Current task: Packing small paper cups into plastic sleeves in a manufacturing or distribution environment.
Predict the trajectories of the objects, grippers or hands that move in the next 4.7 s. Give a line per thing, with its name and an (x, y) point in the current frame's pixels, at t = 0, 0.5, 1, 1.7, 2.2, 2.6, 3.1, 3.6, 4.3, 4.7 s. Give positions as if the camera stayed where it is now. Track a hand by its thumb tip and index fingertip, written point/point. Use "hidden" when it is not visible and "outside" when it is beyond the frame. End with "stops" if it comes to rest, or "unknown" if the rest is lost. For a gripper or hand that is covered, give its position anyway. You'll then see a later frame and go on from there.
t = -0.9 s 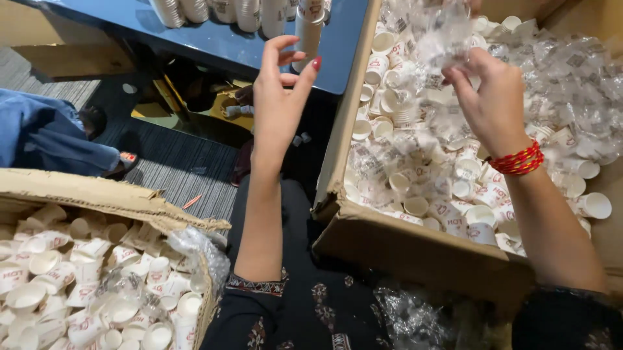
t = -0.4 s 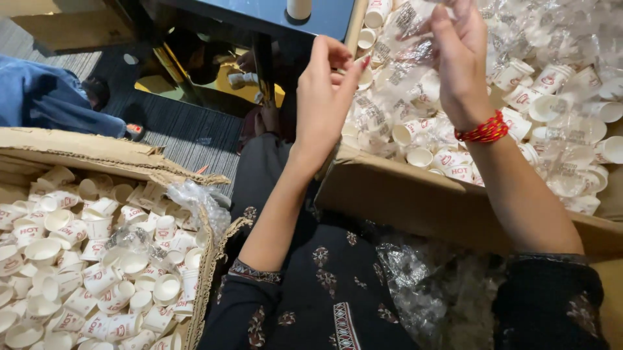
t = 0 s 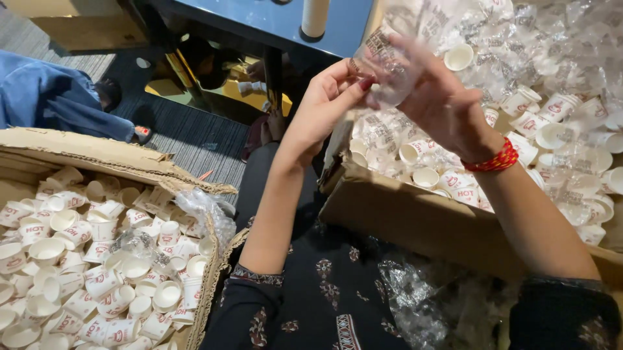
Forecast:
clear plastic sleeve: (397, 51) (374, 38) outside outside outside outside outside outside outside outside
stack of white paper cups: (314, 16) (314, 16) (314, 16) (314, 16) (314, 16) (314, 16) (314, 16) outside outside outside
left hand: (368, 82)/(378, 72) (327, 47)/(330, 47) outside/(306, 8) outside outside outside outside (300, 18)/(299, 15) outside outside
right hand: (468, 63)/(412, 20) (352, 35)/(331, 57) outside/(315, 15) outside outside outside outside (329, 20)/(325, 25) (324, 1)/outside outside

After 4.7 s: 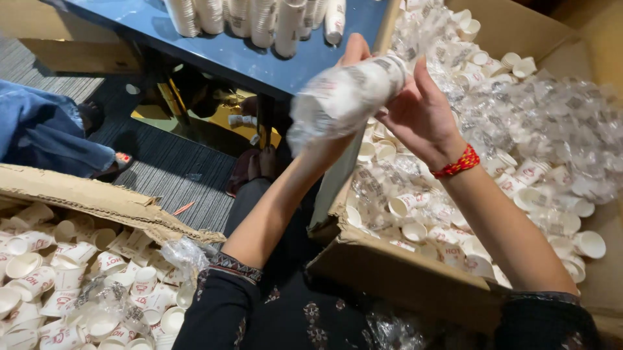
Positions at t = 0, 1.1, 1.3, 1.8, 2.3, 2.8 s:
clear plastic sleeve: (349, 95) (433, 182) (445, 171) (431, 181) (431, 162) (481, 130)
stack of white paper cups: (350, 91) (450, 186) (467, 173) (446, 185) (433, 170) (482, 137)
left hand: (385, 74)/(373, 63) (455, 127)/(471, 111) (455, 123)/(473, 107) (476, 142)/(467, 132) (459, 119)/(459, 105) (451, 110)/(472, 86)
right hand: (420, 59)/(378, 75) (463, 148)/(456, 132) (434, 166)/(434, 143) (434, 163)/(445, 140) (415, 185)/(415, 169) (500, 130)/(457, 132)

